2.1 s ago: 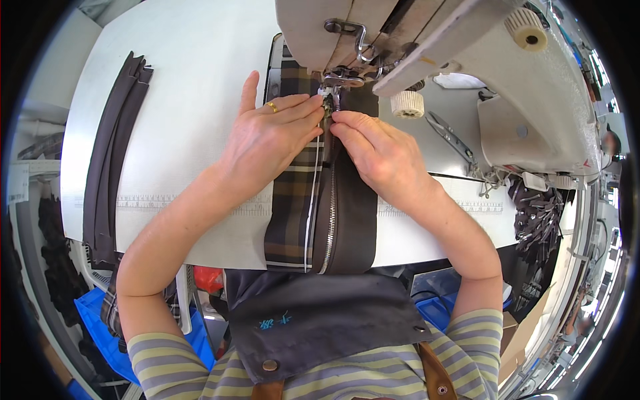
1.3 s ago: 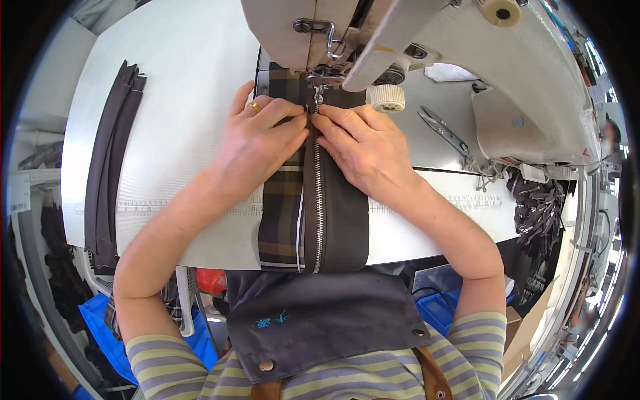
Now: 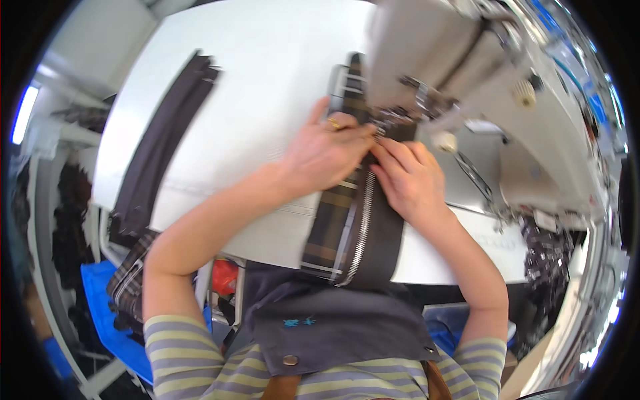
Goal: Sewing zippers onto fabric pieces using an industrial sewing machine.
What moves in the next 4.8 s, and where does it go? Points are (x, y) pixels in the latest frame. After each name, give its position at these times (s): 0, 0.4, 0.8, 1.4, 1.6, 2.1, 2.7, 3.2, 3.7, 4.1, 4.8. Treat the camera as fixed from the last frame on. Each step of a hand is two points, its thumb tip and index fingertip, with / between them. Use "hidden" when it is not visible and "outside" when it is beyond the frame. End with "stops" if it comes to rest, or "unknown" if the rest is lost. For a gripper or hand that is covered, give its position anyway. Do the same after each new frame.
dark fabric strip: hidden (155, 146) (156, 145) (275, 246) (281, 246) (331, 197) (323, 194) stops
left hand: (355, 155)/(368, 136) (183, 90)/(176, 90) (163, 86)/(166, 89) (235, 244)/(278, 232) (270, 240)/(301, 225) (332, 153)/(365, 139) (334, 149)/(355, 136) (337, 146)/(358, 134) (331, 155)/(362, 141) (335, 150)/(360, 143) (337, 151)/(360, 140)
right hand: (378, 168)/(375, 146) (380, 169)/(378, 147) (377, 165)/(373, 146) (373, 167)/(375, 150) (374, 169)/(376, 152) (371, 172)/(377, 151) (370, 172)/(373, 152) stops

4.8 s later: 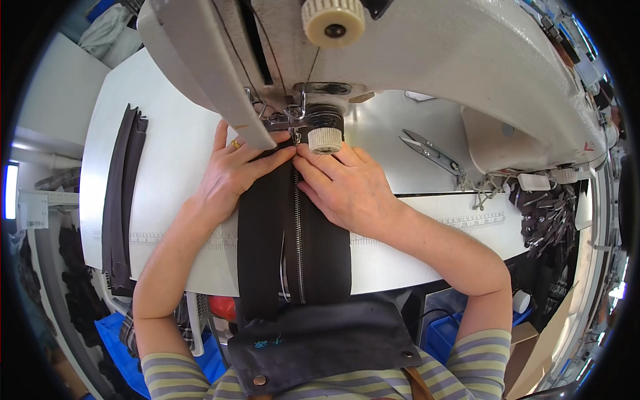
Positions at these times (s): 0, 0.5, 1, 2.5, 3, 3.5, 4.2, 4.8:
dark fabric strip: (262, 218) (269, 219) (274, 219) (267, 216) (273, 215) stops
left hand: (265, 169)/(286, 151) (251, 171)/(292, 150) (265, 173)/(296, 148) (262, 169)/(291, 142) (254, 167)/(294, 141) (278, 175)/(293, 143) (270, 181)/(296, 156) (272, 179)/(295, 154)
right hand: (304, 187)/(301, 158) (328, 153)/(314, 147) (310, 186)/(311, 128) (336, 129)/(330, 113) (316, 130)/(318, 122) (304, 135)/(307, 132) (308, 135)/(310, 122) (311, 135)/(311, 119)

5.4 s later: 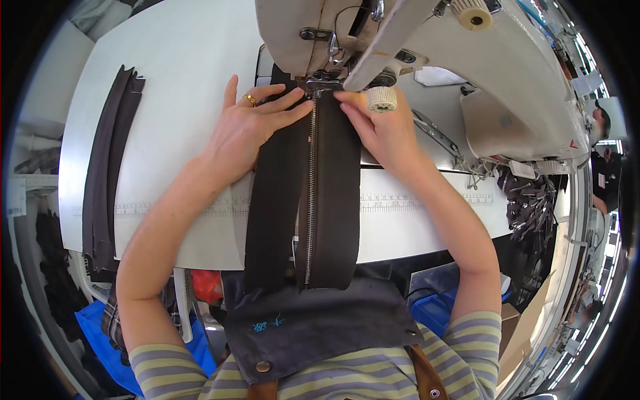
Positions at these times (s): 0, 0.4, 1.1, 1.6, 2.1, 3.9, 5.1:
left hand: (282, 124)/(306, 104) (261, 125)/(305, 107) (277, 130)/(299, 106) (278, 131)/(302, 106) (264, 127)/(300, 106) (270, 132)/(310, 112) (267, 141)/(311, 115)
right hand: (346, 108)/(341, 94) (354, 125)/(338, 104) (353, 126)/(324, 100) (352, 112)/(346, 102) (339, 113)/(339, 88) (343, 90)/(353, 104) (351, 119)/(330, 98)

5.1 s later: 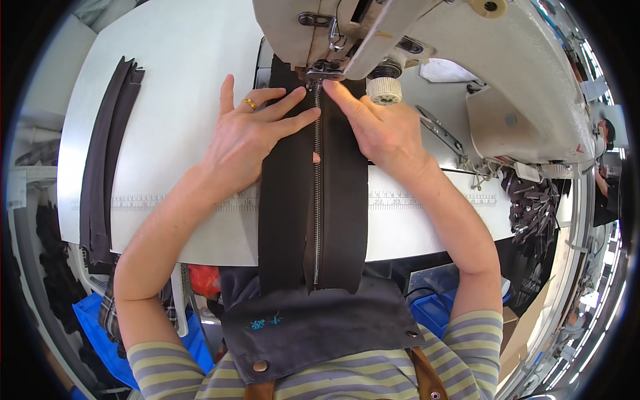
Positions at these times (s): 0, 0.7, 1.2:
left hand: (267, 134)/(312, 109) (291, 145)/(310, 111) (295, 144)/(310, 107)
right hand: (353, 113)/(332, 91) (352, 112)/(319, 87) (345, 112)/(321, 90)

